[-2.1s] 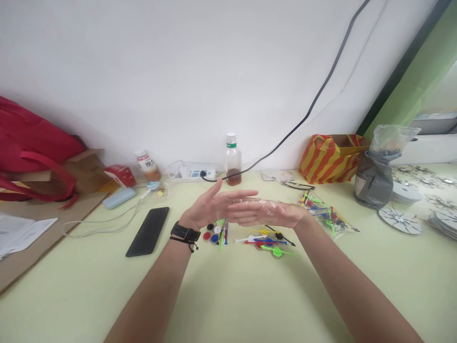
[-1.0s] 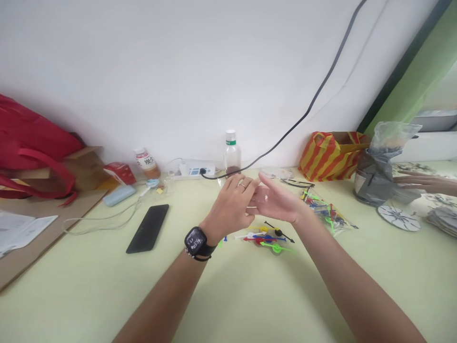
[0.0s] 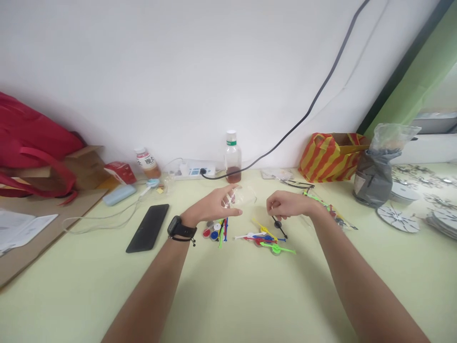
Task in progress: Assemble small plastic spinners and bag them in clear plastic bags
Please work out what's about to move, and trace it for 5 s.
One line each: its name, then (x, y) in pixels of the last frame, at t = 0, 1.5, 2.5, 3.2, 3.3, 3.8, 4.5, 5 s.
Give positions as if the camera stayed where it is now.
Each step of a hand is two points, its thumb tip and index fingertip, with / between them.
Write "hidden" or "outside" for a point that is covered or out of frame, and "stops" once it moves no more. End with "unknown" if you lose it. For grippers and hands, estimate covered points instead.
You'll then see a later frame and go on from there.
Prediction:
small clear plastic bag: (240, 197) (236, 198) (240, 196) (249, 197) (248, 198) (231, 197) (242, 211) (245, 209)
black plastic spinner: (278, 224) hidden hidden (256, 209) (254, 208) (238, 192) (246, 209) (249, 212)
yellow plastic spinner: (264, 230) (264, 230) (264, 230) (264, 230) (264, 230) (264, 230) (274, 166) (267, 181)
left hand: (243, 212)/(242, 187) (239, 210)/(239, 186) (244, 208)/(241, 181) (257, 222)/(261, 193) (257, 225)/(262, 195) (245, 198)/(243, 185) (252, 215)/(249, 206) (255, 224)/(256, 209)
right hand: (273, 218)/(273, 218) (248, 195)/(251, 182) (250, 192)/(250, 183) (261, 178)/(255, 183) (261, 178)/(254, 184) (262, 197)/(261, 198) (284, 158)/(286, 158) (270, 174)/(267, 174)

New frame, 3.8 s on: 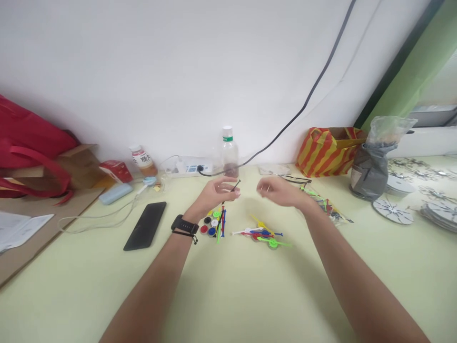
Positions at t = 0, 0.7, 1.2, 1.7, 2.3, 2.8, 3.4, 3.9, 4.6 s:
small clear plastic bag: (227, 193) (238, 207) (241, 206) (249, 189) (254, 186) (252, 191) (245, 193) (237, 198) (230, 197)
black plastic spinner: (233, 189) (242, 206) (244, 209) (245, 200) (255, 194) (253, 198) (244, 203) (244, 196) (234, 194)
yellow plastic spinner: (261, 224) (269, 161) (261, 177) (249, 194) (257, 187) (253, 193) (240, 201) (241, 196) (230, 195)
left hand: (241, 194)/(239, 182) (248, 211)/(246, 203) (252, 220)/(252, 206) (253, 207)/(250, 199) (247, 205)/(240, 174) (245, 197)/(236, 170) (251, 211)/(252, 197) (245, 203)/(241, 196) (241, 198)/(237, 189)
right hand: (258, 193)/(258, 195) (279, 153)/(282, 153) (266, 170)/(263, 169) (258, 168)/(257, 176) (266, 175)/(263, 178) (260, 183)/(259, 186) (253, 182)/(251, 184) (266, 168)/(265, 158) (255, 230)/(252, 231)

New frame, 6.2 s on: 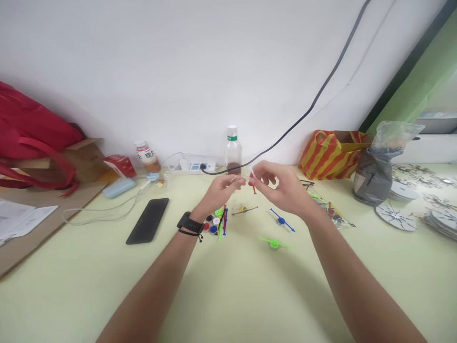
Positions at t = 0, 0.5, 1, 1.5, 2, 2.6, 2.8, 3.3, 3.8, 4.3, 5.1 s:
small clear plastic bag: (243, 198) (242, 198) (242, 200) (243, 201) (250, 198) (246, 202) (244, 197) (244, 197) (247, 202) (247, 204) (246, 207)
red and white plastic spinners: (253, 180) (244, 184) (242, 195) (246, 203) (252, 203) (245, 206) (246, 201) (244, 201) (249, 206) stops
blue plastic spinner: (281, 220) (281, 220) (281, 220) (281, 220) (281, 220) (281, 220) (281, 220) (281, 220) (281, 220) (279, 202) (244, 195)
left hand: (245, 181)/(249, 185) (242, 181)/(237, 177) (241, 181)/(243, 174) (241, 180)/(241, 178) (245, 180)/(242, 171) (245, 192)/(238, 192) (241, 189)/(237, 191) (239, 187)/(237, 190) (242, 193)/(240, 195) (242, 194)/(239, 198) (244, 198)/(243, 202)
right hand: (254, 181)/(255, 184) (247, 184)/(246, 186) (248, 191)/(248, 197) (249, 189)/(251, 188) (262, 190)/(257, 194) (261, 188)/(256, 192) (263, 185)/(257, 190) (263, 183)/(255, 186) (272, 173)/(269, 178) (275, 195)/(277, 197) (255, 189)/(249, 193)

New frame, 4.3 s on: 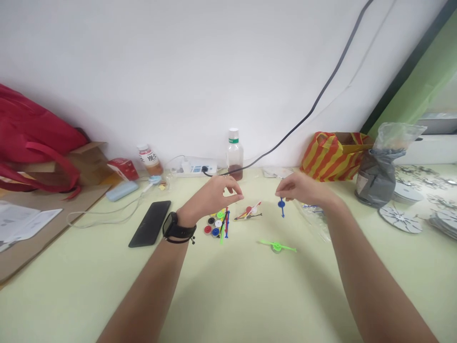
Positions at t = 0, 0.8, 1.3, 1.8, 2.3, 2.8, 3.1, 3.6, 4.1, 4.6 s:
blue plastic spinner: (281, 204) (246, 197) (247, 212) (245, 209) (249, 211) (251, 211) (252, 212) (252, 211) stops
green plastic spinner: (276, 248) (276, 248) (276, 248) (276, 248) (276, 248) (274, 244) (262, 208) (257, 193) (266, 184) (266, 175)
right hand: (277, 197)/(279, 199) (257, 191)/(251, 195) (250, 194)/(251, 202) (259, 196)/(257, 199) (267, 247)/(263, 247) (268, 243)/(265, 247) (266, 205)/(264, 207) (260, 185)/(261, 186) (272, 172)/(273, 175) (272, 166)/(273, 170)

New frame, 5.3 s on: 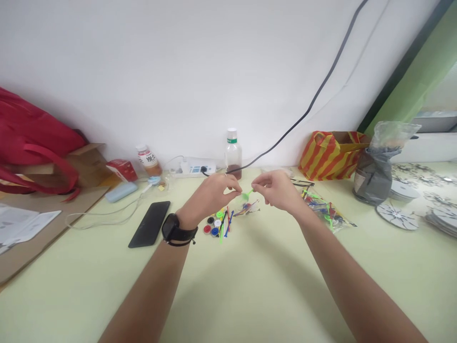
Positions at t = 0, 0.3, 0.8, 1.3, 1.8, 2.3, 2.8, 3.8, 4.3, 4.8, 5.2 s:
small clear plastic bag: (246, 202) (243, 201) (241, 202) (241, 202) (241, 202) (236, 193) (243, 194) (244, 192) (245, 190) (245, 189) (241, 194)
green plastic spinner: (246, 197) (243, 201) (240, 204) (240, 206) (243, 204) (238, 194) (244, 196) (244, 195) (244, 193) (243, 192) (242, 195)
left hand: (240, 191)/(243, 197) (236, 187)/(240, 190) (238, 189)/(241, 193) (238, 190)/(241, 195) (238, 190)/(240, 194) (236, 173)/(232, 152) (236, 180)/(236, 177) (234, 180)/(233, 180) (230, 179)/(233, 176) (236, 181)/(236, 176) (238, 181)/(237, 182)
right hand: (253, 187)/(252, 191) (252, 188)/(260, 197) (254, 195)/(250, 191) (249, 205)/(250, 206) (252, 202)/(249, 200) (249, 184)/(249, 187) (253, 179)/(254, 179) (255, 179)/(257, 178) (259, 177)/(257, 176) (255, 177)/(254, 169) (251, 181)/(251, 184)

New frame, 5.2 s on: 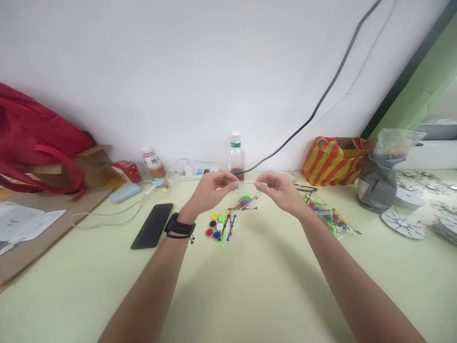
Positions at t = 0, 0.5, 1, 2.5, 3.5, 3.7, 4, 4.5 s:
small clear plastic bag: (245, 197) (248, 194) (247, 193) (245, 210) hidden hidden hidden (280, 202)
green plastic spinner: (246, 199) (249, 195) (249, 193) (247, 209) hidden hidden hidden (277, 203)
left hand: (242, 185)/(240, 185) (236, 185)/(238, 181) (241, 185)/(239, 183) (243, 199)/(242, 200) (235, 190)/(234, 194) (237, 188)/(236, 193) (238, 187)/(236, 191) (234, 182)/(234, 186)
right hand: (254, 185)/(255, 188) (263, 181)/(260, 178) (259, 180)/(257, 179) (252, 199)/(253, 203) (274, 208)/(270, 205) (274, 207)/(270, 203) (273, 208)/(269, 206) (208, 259)/(204, 230)

